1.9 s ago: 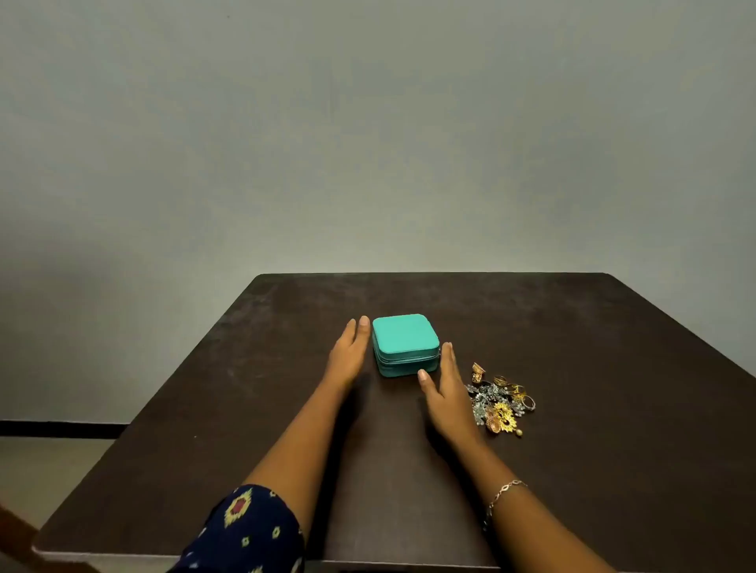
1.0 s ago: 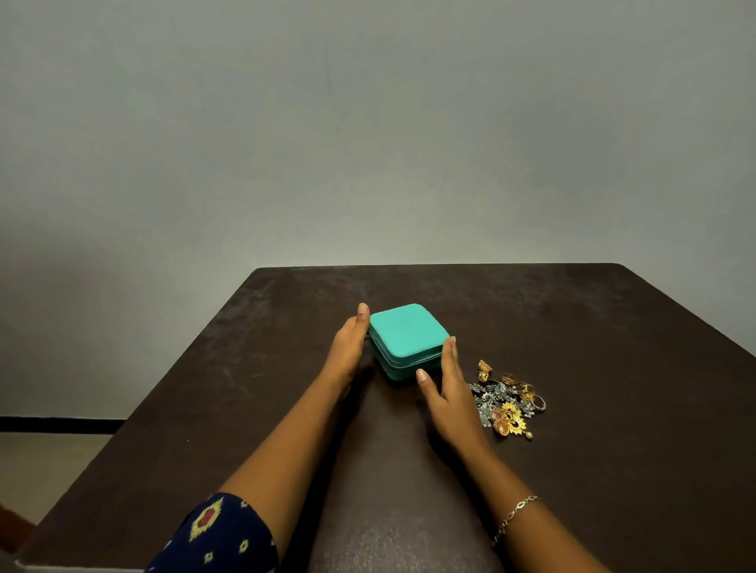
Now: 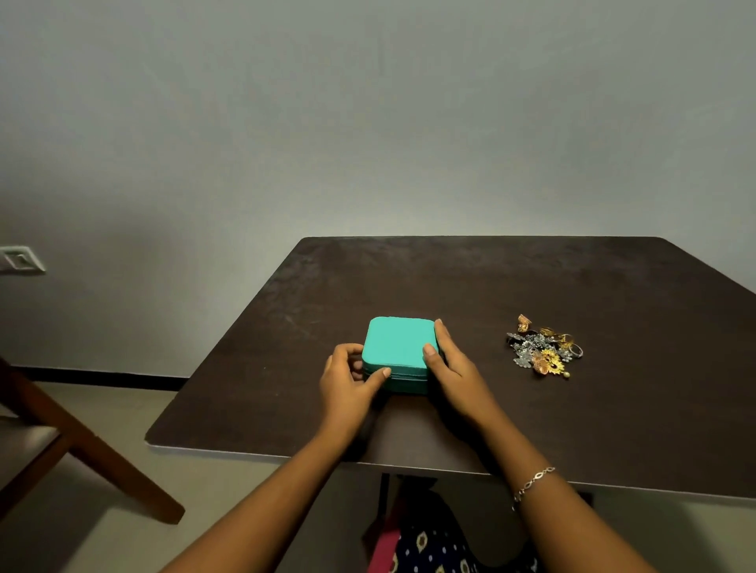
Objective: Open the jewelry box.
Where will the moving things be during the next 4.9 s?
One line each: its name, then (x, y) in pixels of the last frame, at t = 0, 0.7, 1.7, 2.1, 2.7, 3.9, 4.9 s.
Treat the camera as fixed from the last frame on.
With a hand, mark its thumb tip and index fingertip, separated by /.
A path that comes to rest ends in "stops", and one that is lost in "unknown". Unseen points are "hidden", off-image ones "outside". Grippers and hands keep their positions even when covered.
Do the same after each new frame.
left hand: (386, 369)/(368, 347) (404, 376)/(381, 330) (406, 374)/(379, 336) (405, 371)/(379, 335) (400, 363)/(370, 336) (423, 409)/(408, 408) (355, 373)/(346, 382)
right hand: (423, 346)/(436, 318) (437, 349)/(410, 329) (451, 347)/(445, 345) (450, 383)/(441, 381) (439, 349)/(444, 371) (407, 336)/(410, 318) (405, 338)/(409, 318)

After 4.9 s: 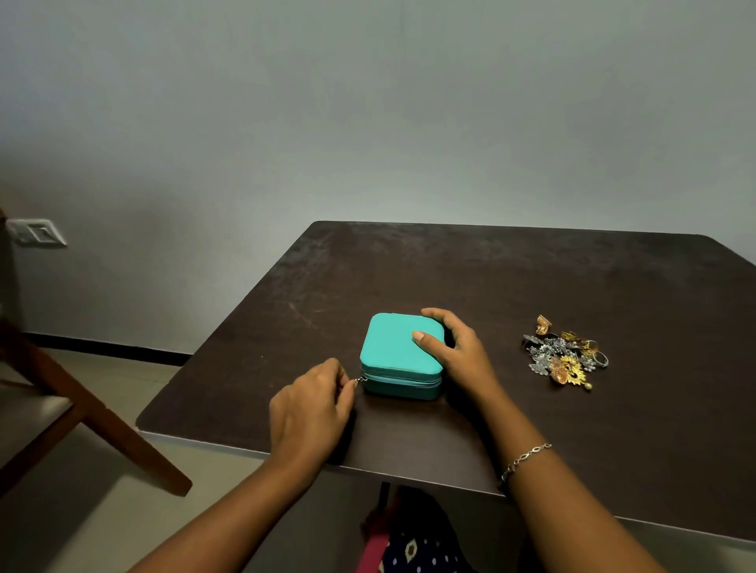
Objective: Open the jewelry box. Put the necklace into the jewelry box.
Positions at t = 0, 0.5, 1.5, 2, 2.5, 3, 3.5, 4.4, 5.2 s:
beaded gold necklace with pearl pendant: hidden hidden hidden hidden hidden hidden (392, 350) (389, 353) (387, 332)
left hand: (355, 369)/(345, 379) (347, 354)/(340, 362) (364, 316)/(362, 321) (360, 303)/(376, 312) (408, 389)/(387, 316) (406, 394)/(386, 316) (404, 392)/(374, 315) (405, 390)/(371, 314) (358, 327)/(370, 317)
right hand: (411, 335)/(417, 313) (415, 337)/(416, 314) (414, 338)/(416, 316) (415, 330)/(413, 310) (411, 383)/(408, 315) (414, 368)/(408, 317) (442, 251)/(434, 290) (386, 343)/(374, 339) (383, 298)/(382, 302)

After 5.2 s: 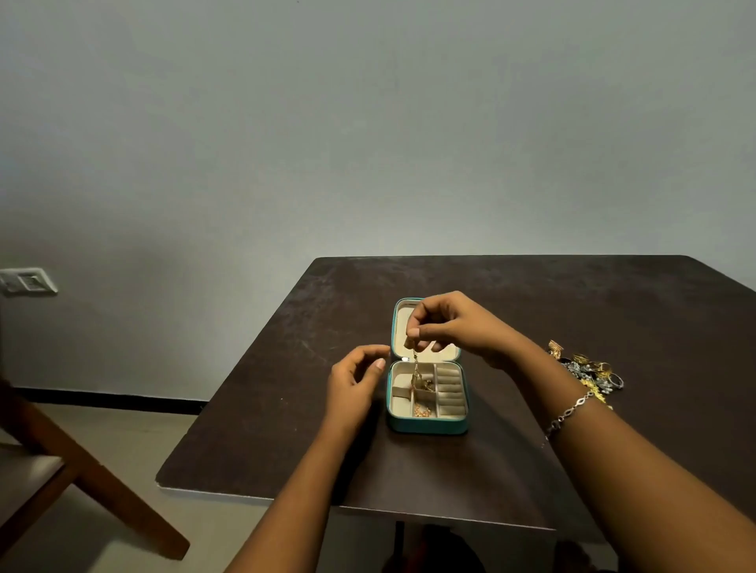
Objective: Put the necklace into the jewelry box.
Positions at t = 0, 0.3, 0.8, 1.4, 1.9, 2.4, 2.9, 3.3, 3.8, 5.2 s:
beaded gold necklace with pearl pendant: (416, 366) (417, 362) (419, 347) (435, 309) (441, 294) (447, 297) (510, 302) (529, 282) (544, 308) (499, 366)
left hand: (381, 362)/(392, 351) (419, 343)/(418, 338) (415, 332)/(419, 330) (396, 342)/(403, 338) (381, 337)/(387, 335) (371, 321)/(377, 318) (433, 344)/(433, 337) (478, 359)/(474, 356) (535, 392)/(541, 394) (532, 451)/(522, 434)
right hand: (408, 332)/(406, 336) (409, 306)/(409, 310) (422, 272)/(421, 279) (463, 218)/(464, 227) (476, 214)/(464, 213) (498, 262)/(493, 268) (555, 228)/(548, 230) (566, 196)/(553, 193) (545, 206)/(536, 211) (484, 325)/(478, 325)

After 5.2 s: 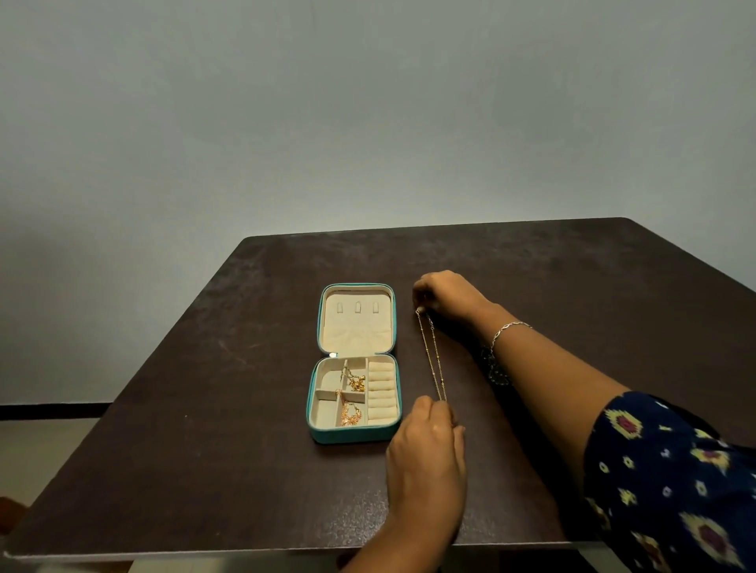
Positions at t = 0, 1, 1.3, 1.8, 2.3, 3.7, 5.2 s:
beaded gold necklace with pearl pendant: (433, 358) (434, 369) (434, 368) (435, 371) (433, 395) stops
rose gold necklace with ring pendant: (351, 415) (351, 415) (351, 415) (351, 415) hidden (355, 407) (325, 353)
left hand: (472, 447)/(459, 433) (457, 452)/(450, 434) (466, 471)/(458, 436) (470, 475)/(459, 455) (411, 412)/(409, 404) (322, 395)/(328, 378) (292, 308)/(298, 312)
right hand: (425, 306)/(419, 306) (432, 303)/(416, 307) (441, 304)/(415, 302) (448, 316)/(417, 312) (424, 298)/(409, 285) (343, 373)/(343, 366) (358, 380)/(345, 357)

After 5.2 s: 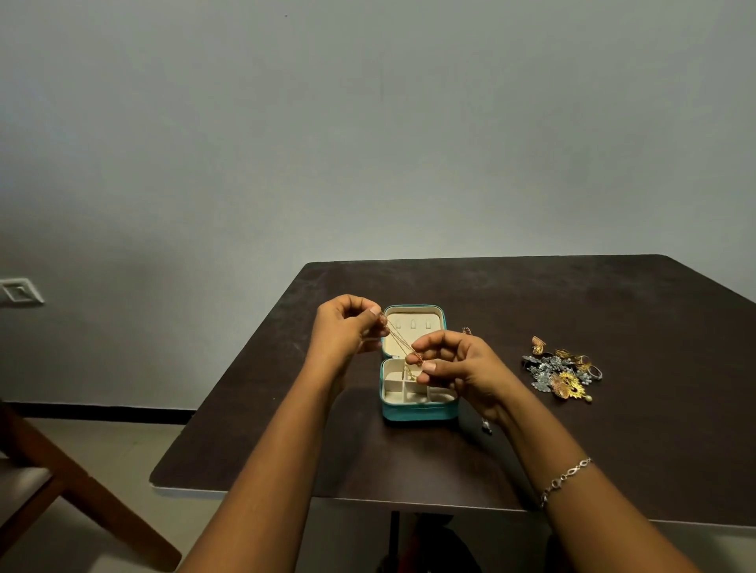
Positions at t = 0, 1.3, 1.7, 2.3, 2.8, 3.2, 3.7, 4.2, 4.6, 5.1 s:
rose gold necklace with ring pendant: (400, 344) (407, 346) (408, 350) (435, 350) (447, 360) (478, 354) (483, 332) (569, 326) (546, 346) (533, 353)
left hand: (375, 308)/(382, 311) (360, 312)/(363, 314) (338, 302)/(338, 304) (354, 291)/(372, 278) (377, 296)/(402, 269) (428, 297)/(460, 263) (474, 252)/(503, 233) (532, 237)/(559, 219) (514, 247)/(538, 233) (488, 265)/(503, 261)
right hand: (422, 371)/(413, 351) (466, 368)/(459, 350) (487, 379)/(483, 357) (512, 405)/(500, 395) (506, 431)/(504, 416) (512, 433)/(503, 422) (525, 434)/(521, 430) (527, 432)/(518, 383) (518, 436)/(506, 418) (525, 447)/(538, 434)

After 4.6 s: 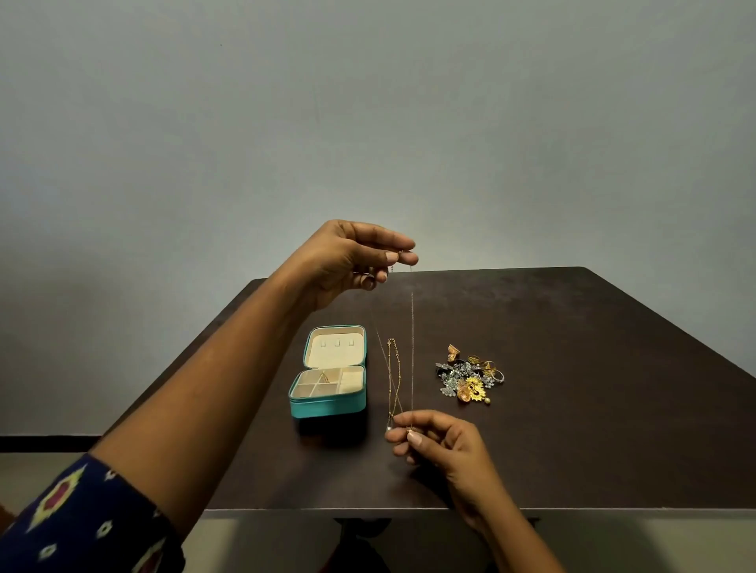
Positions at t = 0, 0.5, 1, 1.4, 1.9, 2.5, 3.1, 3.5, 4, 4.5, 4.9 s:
rose gold necklace with ring pendant: (398, 350) (403, 357) (413, 365) (414, 371) (415, 374) (400, 371) (359, 363) stops
thin yellow gold chain necklace: (325, 378) (325, 378) (325, 378) (325, 378) (325, 378) (325, 378) (325, 378) (324, 387) (325, 379) (312, 358) (296, 335)
left hand: (390, 262)/(409, 249) (391, 278)/(402, 274) (410, 307)/(414, 307) (409, 328)/(413, 328) (415, 339)/(418, 336) (335, 329)/(342, 327) (311, 376)/(319, 369) (305, 377)/(314, 367) (317, 373)/(324, 358) (302, 325)/(304, 327) (252, 288)/(255, 288)
right hand: (406, 437)/(395, 421) (415, 447)/(423, 434) (409, 439)/(410, 445) (404, 437)/(404, 409) (410, 439)/(406, 412) (411, 437)/(420, 438) (338, 360)/(326, 356) (331, 377)/(324, 375) (323, 362)/(318, 365) (323, 318)/(317, 324) (329, 320)/(328, 325)

